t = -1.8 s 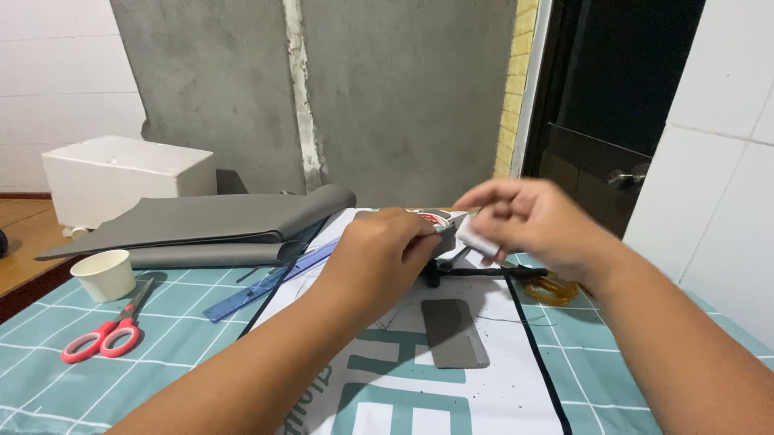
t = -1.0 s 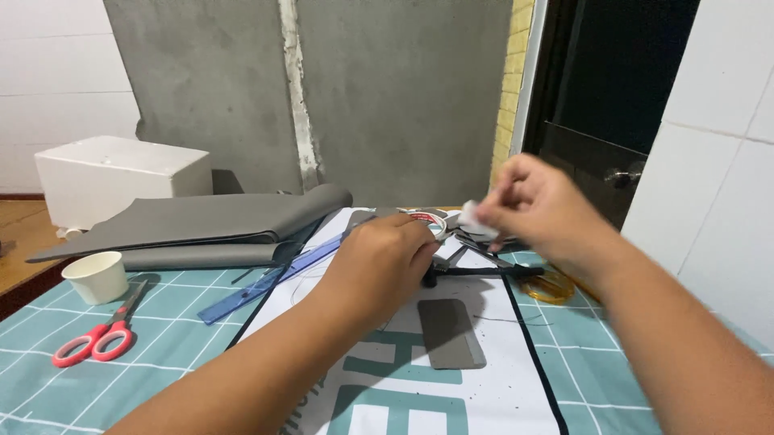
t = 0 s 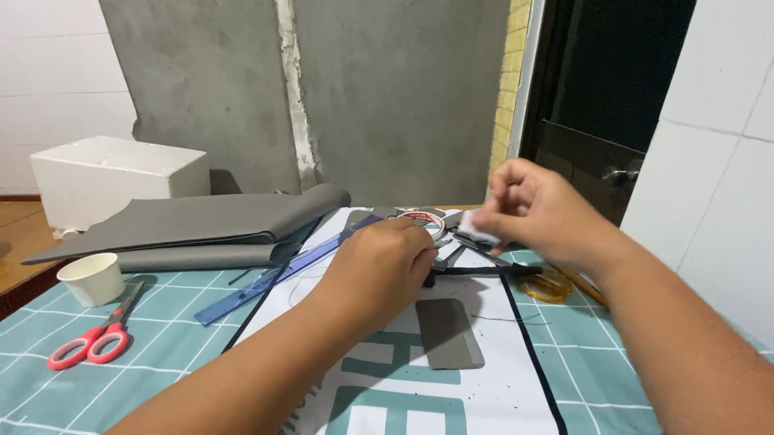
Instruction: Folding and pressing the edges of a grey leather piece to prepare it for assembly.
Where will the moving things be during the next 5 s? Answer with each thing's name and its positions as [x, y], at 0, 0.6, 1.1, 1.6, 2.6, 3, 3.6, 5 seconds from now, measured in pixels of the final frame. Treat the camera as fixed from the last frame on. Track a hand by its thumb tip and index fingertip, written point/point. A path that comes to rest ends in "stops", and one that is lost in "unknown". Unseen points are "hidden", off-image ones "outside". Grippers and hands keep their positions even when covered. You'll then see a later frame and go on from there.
grey layered leather panel: [441, 240] [428, 223] [429, 283] [419, 301] [414, 301] [418, 304] [422, 312] [405, 307]
small white folded sandpaper: [476, 226] [453, 252] hidden hidden [443, 225] [445, 226] [452, 197] [461, 285]
left hand: [422, 253]/[426, 250] [410, 234]/[409, 231] [428, 230]/[428, 215] [436, 230]/[422, 210] [417, 218]/[421, 223] [418, 221]/[428, 228] [439, 236]/[446, 247] [418, 225]/[425, 237]
right hand: [471, 225]/[490, 201] [440, 243]/[424, 244] [438, 243]/[419, 243] [444, 247]/[427, 249] [447, 219]/[436, 214] [443, 219]/[442, 215] [457, 189]/[459, 173] [443, 286]/[449, 276]

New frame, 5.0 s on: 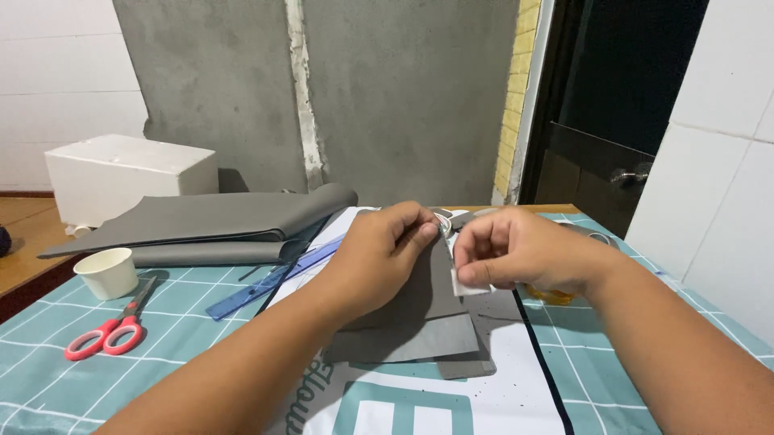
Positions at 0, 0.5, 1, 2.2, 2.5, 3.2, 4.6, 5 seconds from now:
grey layered leather panel: [414, 304] [412, 306] [409, 243] [433, 268] [436, 259] [432, 263] [437, 242] [436, 246]
small white folded sandpaper: [469, 284] [470, 235] [477, 173] [415, 201] [426, 192] [414, 198] [455, 175] [438, 186]
left hand: [428, 224]/[435, 237] [421, 217]/[427, 232] [366, 187]/[366, 190] [416, 231]/[421, 249] [417, 223]/[425, 229] [408, 226]/[416, 226] [416, 209]/[424, 207] [417, 209]/[426, 207]
right hand: [452, 284]/[458, 275] [459, 227]/[460, 224] [482, 186]/[481, 170] [431, 217]/[419, 211] [443, 209]/[429, 196] [431, 217]/[421, 202] [475, 180]/[458, 171] [456, 196]/[443, 186]

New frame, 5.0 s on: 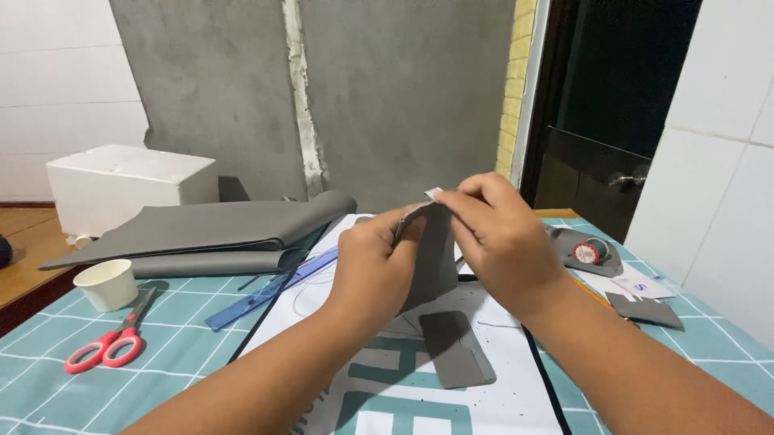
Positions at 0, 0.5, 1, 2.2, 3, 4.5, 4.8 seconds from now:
small white folded sandpaper: [434, 195] [409, 206] [435, 194] [445, 191] [427, 198] [421, 212] [425, 207]
left hand: [414, 218]/[424, 215] [403, 227]/[415, 237] [416, 220]/[426, 215] [417, 222]/[426, 218] [411, 222]/[420, 219] stops
right hand: [452, 204]/[439, 195] [427, 225]/[411, 209] [451, 209]/[435, 198] [459, 205]/[444, 192] [448, 215]/[431, 200] [433, 218]/[421, 214] [441, 211]/[429, 211]

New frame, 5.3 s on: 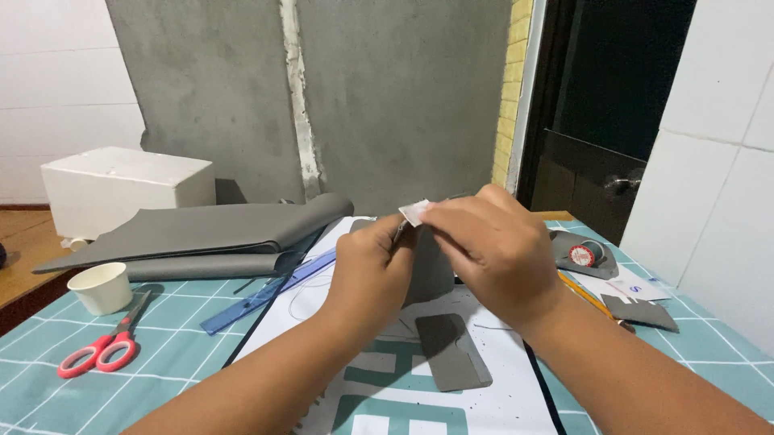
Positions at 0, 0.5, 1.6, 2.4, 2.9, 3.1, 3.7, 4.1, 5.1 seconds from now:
small white folded sandpaper: [415, 213] [429, 205] [419, 209] [420, 210] [471, 180] [462, 187] [459, 194] [431, 212] [431, 205]
left hand: [404, 231]/[414, 233] [413, 227]/[421, 226] [403, 226]/[412, 226] [405, 231]/[417, 239] [409, 225]/[415, 221] [412, 224]/[419, 221] [412, 225]/[418, 219] [411, 225]/[417, 216] [416, 224]/[428, 229]
right hand: [435, 222]/[421, 216] [448, 214]/[437, 209] [439, 215]/[420, 209] [443, 214]/[428, 216] [474, 187]/[475, 180] [467, 193]/[472, 171] [458, 201]/[459, 188] [448, 214]/[425, 207] [452, 214]/[431, 208]

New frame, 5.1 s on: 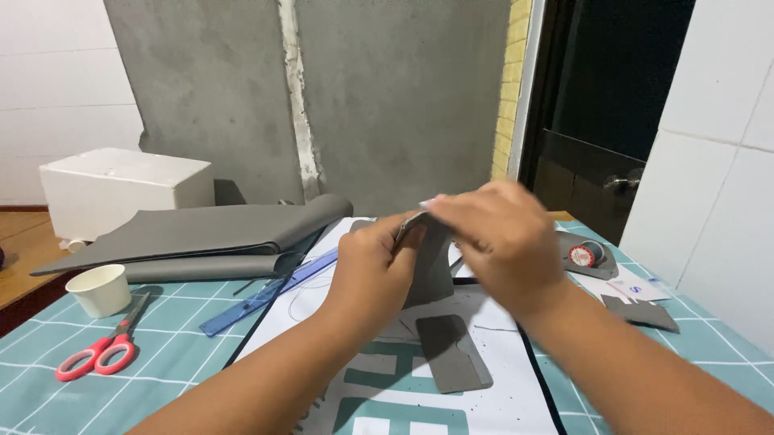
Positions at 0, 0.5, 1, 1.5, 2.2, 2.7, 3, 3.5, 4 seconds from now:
grey layered leather panel: [432, 257] [430, 261] [431, 256] [427, 260] [432, 258] [427, 264] [418, 252] [415, 256] [435, 255]
small white folded sandpaper: [431, 205] [422, 214] [435, 207] [427, 211] [432, 198] [408, 210] [532, 150] hidden hidden
left hand: [415, 224]/[427, 229] [405, 229]/[418, 230] [413, 229]/[420, 225] [407, 227]/[418, 225] [413, 226]/[423, 224] [397, 242]/[394, 259] [400, 216]/[386, 245] [372, 211]/[380, 233] [358, 179]/[420, 198]
right hand: [451, 214]/[430, 208] [441, 212]/[423, 210] [459, 208]/[438, 208] [437, 221]/[424, 208] [460, 208]/[440, 204] [434, 215]/[416, 214] [544, 161]/[539, 146] [493, 195]/[465, 190] [436, 226]/[445, 218]

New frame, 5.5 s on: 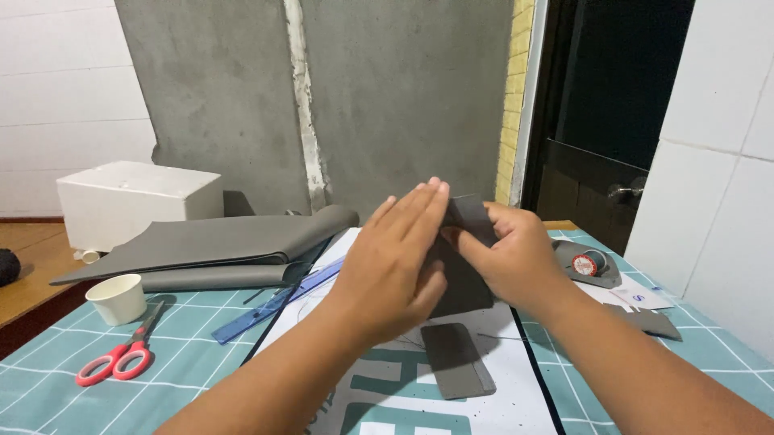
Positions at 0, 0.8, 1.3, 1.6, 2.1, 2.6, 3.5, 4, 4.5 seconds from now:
grey layered leather panel: [460, 263] [449, 259] [454, 250] [460, 259] [470, 257] [469, 259] [503, 282] stops
left hand: [437, 265]/[449, 195] [401, 241]/[393, 205] [400, 230]/[365, 211] [467, 276]/[446, 189] [405, 236]/[408, 229] [394, 223]/[414, 242] [432, 277]/[451, 269] [431, 277]/[449, 278] [430, 286]/[438, 288]
right hand: [449, 231]/[448, 226] [456, 224]/[452, 218] [463, 213]/[461, 209] [459, 230]/[456, 238] [471, 221]/[472, 223] [465, 224]/[468, 228] [489, 239]/[487, 233] [516, 235]/[508, 229] [509, 240]/[507, 236]

